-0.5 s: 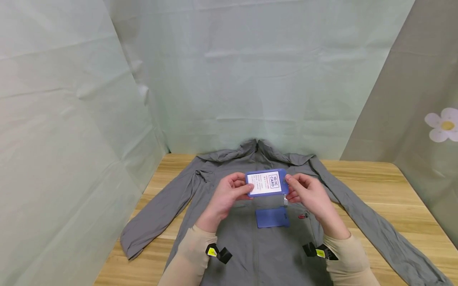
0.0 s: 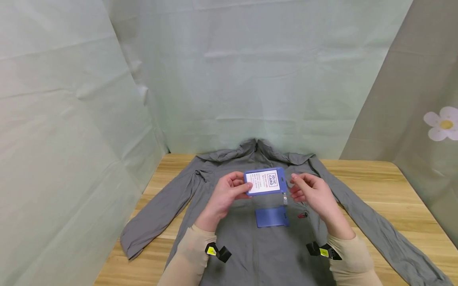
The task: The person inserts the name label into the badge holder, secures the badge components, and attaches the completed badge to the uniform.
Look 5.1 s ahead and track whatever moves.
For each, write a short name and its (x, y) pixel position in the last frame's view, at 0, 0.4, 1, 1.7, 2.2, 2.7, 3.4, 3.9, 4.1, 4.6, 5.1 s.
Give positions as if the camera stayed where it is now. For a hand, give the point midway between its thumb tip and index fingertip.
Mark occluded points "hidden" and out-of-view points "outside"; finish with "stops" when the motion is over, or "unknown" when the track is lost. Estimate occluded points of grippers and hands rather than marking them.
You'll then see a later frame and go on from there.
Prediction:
plain blue badge cover: (272, 217) (272, 217) (272, 217) (272, 218) (271, 218) (271, 218) (273, 218) (274, 217) (275, 214) (289, 189) (306, 168)
right hand: (283, 181) (281, 197) (275, 215) (271, 217) (271, 217) (272, 218) (274, 215) (274, 211) (276, 208) (293, 185) (313, 166)

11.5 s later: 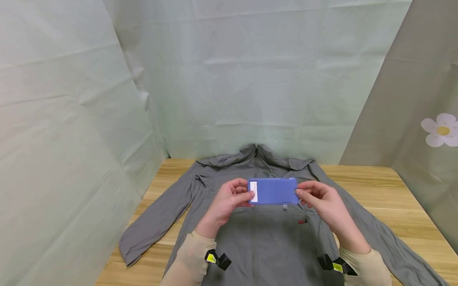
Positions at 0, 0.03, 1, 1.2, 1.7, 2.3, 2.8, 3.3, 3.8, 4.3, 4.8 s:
blue badge holder with white ID card: (254, 191) (254, 191) (254, 192) (255, 192) (272, 194) (271, 195) (270, 196) (268, 193) (264, 191) stops
plain blue badge cover: (278, 191) (278, 191) (277, 194) (275, 195) (274, 194) (272, 195) (270, 196) (268, 193) (264, 191) stops
right hand: (290, 191) (290, 191) (289, 196) (287, 197) (285, 194) (283, 198) (280, 197) (280, 195) (280, 192) (281, 191) (277, 191)

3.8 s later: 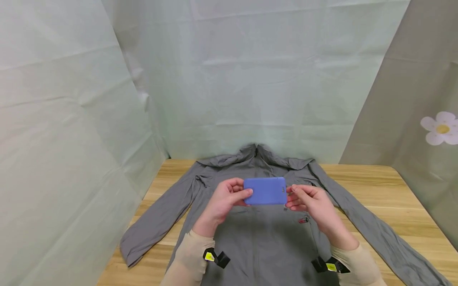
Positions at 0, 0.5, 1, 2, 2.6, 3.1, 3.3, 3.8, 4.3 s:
metal badge clip with clear strap: (285, 207) (285, 207) (285, 207) (285, 205) (286, 204) (286, 202) (287, 201) (290, 200) (295, 204)
right hand: (281, 191) (282, 191) (277, 191) (274, 195) (276, 194) (278, 195) (279, 195) (286, 197) (290, 199)

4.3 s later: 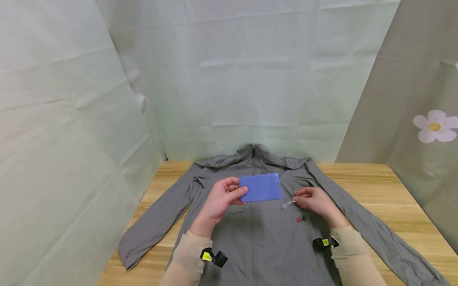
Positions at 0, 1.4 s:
metal badge clip with clear strap: (291, 202) (293, 183)
right hand: (287, 199) (291, 180)

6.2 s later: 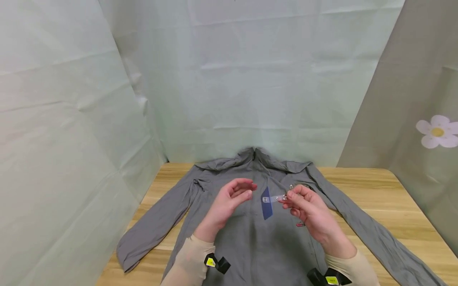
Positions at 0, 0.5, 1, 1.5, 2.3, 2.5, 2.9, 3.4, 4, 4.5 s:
blue badge holder with white ID card: (266, 204) (264, 214) (257, 220) (256, 221) (256, 220) (256, 221) (256, 221) (256, 210) (256, 213) (258, 218)
plain blue badge cover: (266, 204) (264, 214) (257, 220) (256, 221) (256, 220) (256, 221) (256, 221) (256, 210) (256, 213) (258, 218)
metal badge clip with clear strap: (279, 198) (276, 204) (274, 205) (274, 206) (272, 207) (272, 208) (271, 208) stops
left hand: (244, 188) (256, 201) (257, 208) (258, 208) (258, 209) (258, 209) (258, 209) (258, 212) (256, 215) (254, 215)
right hand: (281, 195) (276, 202) (274, 203) (274, 202) (272, 204) (272, 204) (271, 205) (272, 206) (270, 208) (267, 209)

